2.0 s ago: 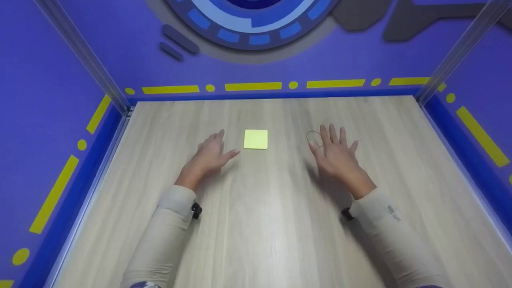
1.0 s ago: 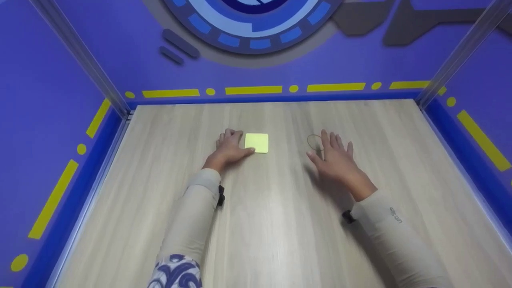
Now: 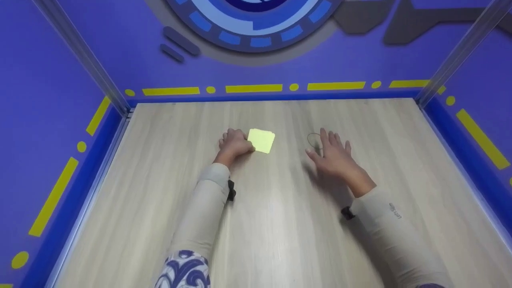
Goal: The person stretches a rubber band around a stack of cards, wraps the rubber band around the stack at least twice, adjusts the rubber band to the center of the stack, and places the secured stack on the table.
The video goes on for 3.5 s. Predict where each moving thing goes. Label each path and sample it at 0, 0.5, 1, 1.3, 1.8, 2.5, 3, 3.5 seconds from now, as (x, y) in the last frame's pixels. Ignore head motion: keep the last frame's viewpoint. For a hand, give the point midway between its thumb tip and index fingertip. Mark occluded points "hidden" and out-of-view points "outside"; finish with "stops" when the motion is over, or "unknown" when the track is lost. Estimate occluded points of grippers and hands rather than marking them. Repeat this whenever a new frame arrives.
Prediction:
stack of yellow cards: (261, 141) (264, 139) (266, 139) (267, 141) (269, 143) (269, 143) (271, 143) (273, 142)
left hand: (252, 149) (264, 142) (263, 144) (264, 144) (266, 147) (266, 148) (266, 146) (271, 147)

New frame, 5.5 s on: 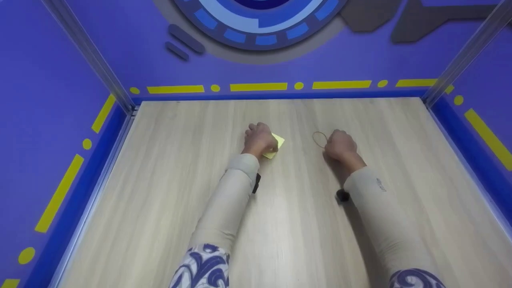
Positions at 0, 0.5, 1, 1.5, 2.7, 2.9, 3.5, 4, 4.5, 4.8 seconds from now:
stack of yellow cards: (275, 144) (275, 144) (271, 145) (270, 147) (266, 146) (267, 146) (268, 146) (266, 144) (262, 136) (264, 137)
left hand: (272, 144) (272, 146) (273, 144) (268, 147) (264, 148) (262, 149) (263, 149) (263, 146) (258, 139) (262, 139)

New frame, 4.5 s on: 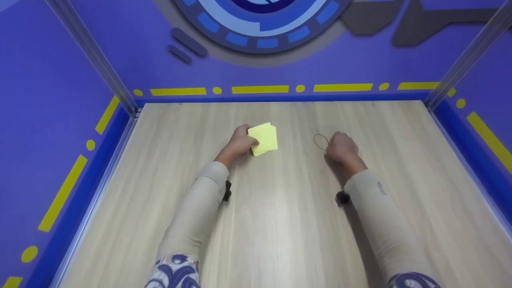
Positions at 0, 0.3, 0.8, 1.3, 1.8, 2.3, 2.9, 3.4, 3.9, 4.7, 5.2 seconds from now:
stack of yellow cards: (263, 138) (265, 139) (267, 139) (270, 138) (274, 139) (277, 140) (278, 142) (283, 143) (282, 143) (280, 142) (270, 140)
left hand: (259, 141) (263, 141) (265, 135) (273, 140) (273, 143) (275, 142) (276, 146) (280, 146) (277, 146) (277, 139) (267, 139)
right hand: (334, 152) (334, 150) (334, 150) (334, 150) (327, 143) (290, 143) (290, 144) (295, 143) (295, 143) (300, 137) (328, 141)

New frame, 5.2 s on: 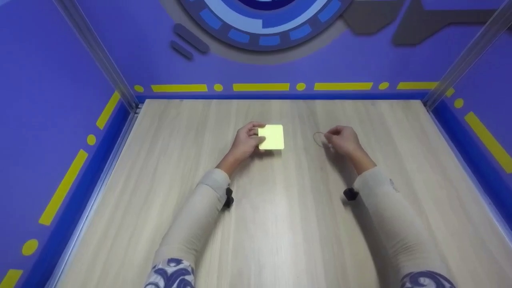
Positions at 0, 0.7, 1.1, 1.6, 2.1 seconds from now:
right hand: (328, 138) (336, 148) (335, 151) (325, 135) (316, 134)

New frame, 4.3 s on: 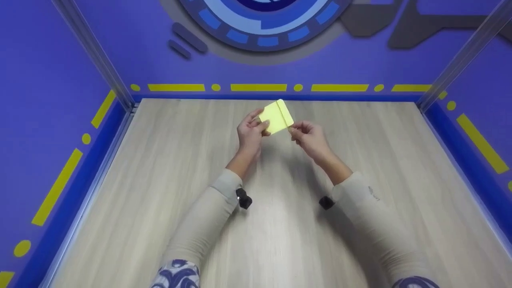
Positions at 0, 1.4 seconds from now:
thin brown rubber band: (283, 115) (274, 120)

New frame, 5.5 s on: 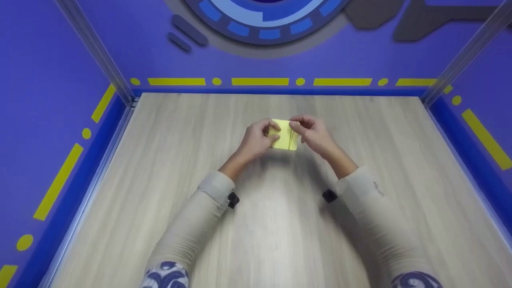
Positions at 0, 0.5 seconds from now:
stack of yellow cards: (284, 134) (279, 120)
thin brown rubber band: (290, 136) (288, 118)
left hand: (281, 136) (270, 119)

